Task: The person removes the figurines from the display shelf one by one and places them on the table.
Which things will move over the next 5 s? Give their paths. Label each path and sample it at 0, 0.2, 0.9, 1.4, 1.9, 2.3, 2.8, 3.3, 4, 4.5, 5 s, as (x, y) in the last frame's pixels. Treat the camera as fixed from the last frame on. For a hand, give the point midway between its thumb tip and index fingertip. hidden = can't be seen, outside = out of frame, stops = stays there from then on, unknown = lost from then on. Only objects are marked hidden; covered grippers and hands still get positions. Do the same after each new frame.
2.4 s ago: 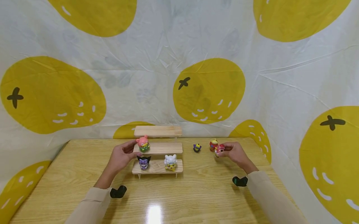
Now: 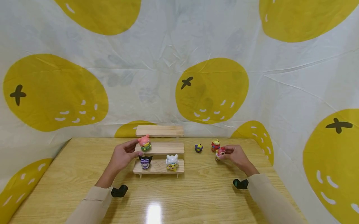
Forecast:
right hand: (223, 155) (222, 155) (222, 156) (223, 158) (223, 156) (227, 154) (232, 151) (232, 149) (224, 151) (215, 153) (206, 151)

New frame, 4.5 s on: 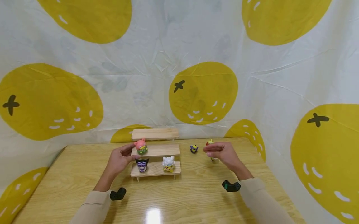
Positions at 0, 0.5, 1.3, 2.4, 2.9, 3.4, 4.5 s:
right hand: (209, 152) (201, 151) (189, 147) (172, 143) (165, 142) (159, 141) (145, 143)

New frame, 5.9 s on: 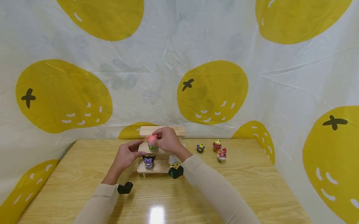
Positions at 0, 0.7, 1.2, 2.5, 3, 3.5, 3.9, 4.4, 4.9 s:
pink and green figurine: (153, 142) (161, 142) (166, 143) (179, 141) (184, 140) (188, 141) (189, 142) (193, 143) (197, 144)
right hand: (153, 141) (163, 140) (167, 141) (181, 139) (186, 138) (189, 139) (191, 140) (195, 141) (199, 142)

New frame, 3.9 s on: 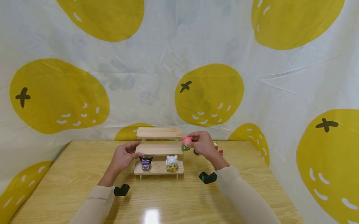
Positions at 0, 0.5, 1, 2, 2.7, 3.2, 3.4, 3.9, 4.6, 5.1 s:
pink and green figurine: (187, 143) (191, 145) (194, 146) (197, 147) (198, 148) (198, 149) stops
right hand: (189, 142) (193, 143) (197, 143) (200, 146) (201, 147) (201, 148) (201, 148) (201, 149) stops

